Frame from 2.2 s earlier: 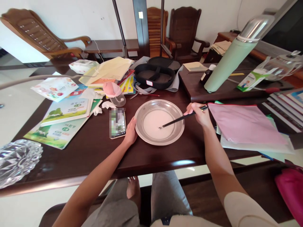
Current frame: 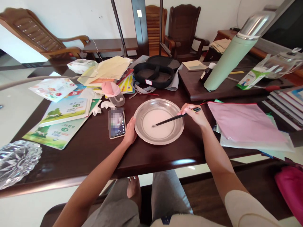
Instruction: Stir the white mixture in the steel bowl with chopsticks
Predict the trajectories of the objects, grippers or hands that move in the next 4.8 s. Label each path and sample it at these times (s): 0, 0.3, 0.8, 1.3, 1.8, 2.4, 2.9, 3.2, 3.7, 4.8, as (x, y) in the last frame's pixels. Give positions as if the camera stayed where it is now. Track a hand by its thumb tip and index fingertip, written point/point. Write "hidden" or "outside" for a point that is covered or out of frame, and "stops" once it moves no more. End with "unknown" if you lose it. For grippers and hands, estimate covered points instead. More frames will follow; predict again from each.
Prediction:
pair of black chopsticks: (177, 117) (183, 117) (178, 117) (176, 117) (180, 113) (184, 117) (179, 119) (186, 117) (181, 119) (186, 114)
right hand: (185, 107)/(184, 114) (189, 104)/(188, 114) (186, 107)/(184, 115) (185, 108)/(183, 114) (188, 105)/(186, 112) (190, 104)/(188, 113) (186, 107)/(185, 115) (191, 104)/(189, 113) (187, 106)/(186, 115) (191, 103)/(189, 112)

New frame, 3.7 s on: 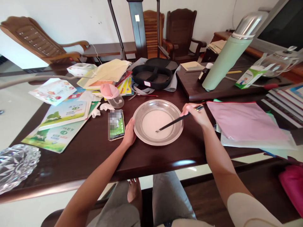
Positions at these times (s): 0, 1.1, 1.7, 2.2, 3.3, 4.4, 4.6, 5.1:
pair of black chopsticks: (180, 119) (185, 114) (178, 120) (175, 118) (183, 118) (179, 114) (182, 118) (177, 119)

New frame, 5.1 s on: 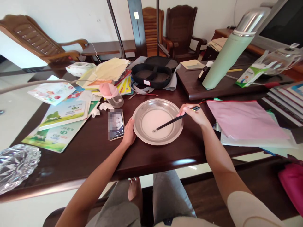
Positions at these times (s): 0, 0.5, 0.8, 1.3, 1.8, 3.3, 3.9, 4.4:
pair of black chopsticks: (177, 119) (174, 118) (182, 117) (176, 119) (175, 116) (183, 116) (175, 116) (181, 113)

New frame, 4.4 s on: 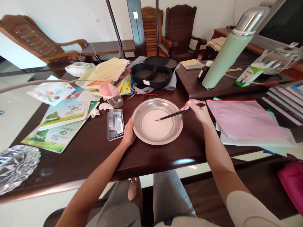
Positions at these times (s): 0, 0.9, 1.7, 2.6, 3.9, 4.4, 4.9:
pair of black chopsticks: (181, 112) (183, 114) (182, 114) (184, 114) (183, 114) (179, 116) (176, 117)

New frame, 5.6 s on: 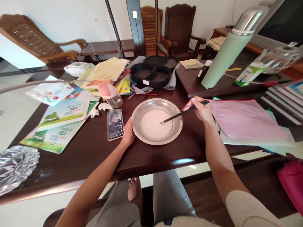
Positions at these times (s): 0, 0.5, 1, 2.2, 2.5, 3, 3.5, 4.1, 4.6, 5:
pair of black chopsticks: (185, 112) (184, 114) (179, 116) (185, 112) (178, 112) (182, 111) (184, 112) (177, 117) stops
right hand: (189, 100)/(185, 106) (188, 100)/(185, 108) (184, 104)/(181, 110) (189, 100)/(185, 107) (184, 103)/(181, 109) (188, 100)/(184, 107) (188, 100)/(184, 106) (183, 105)/(179, 111) stops

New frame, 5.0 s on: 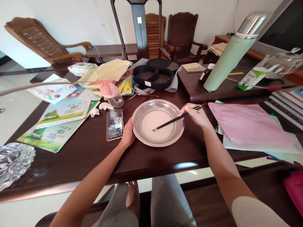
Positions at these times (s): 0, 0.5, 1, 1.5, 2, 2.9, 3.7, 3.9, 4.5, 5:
pair of black chopsticks: (178, 119) (176, 117) (179, 114) (183, 113) (183, 117) (179, 118) (182, 117) (179, 114) (183, 116) (180, 118)

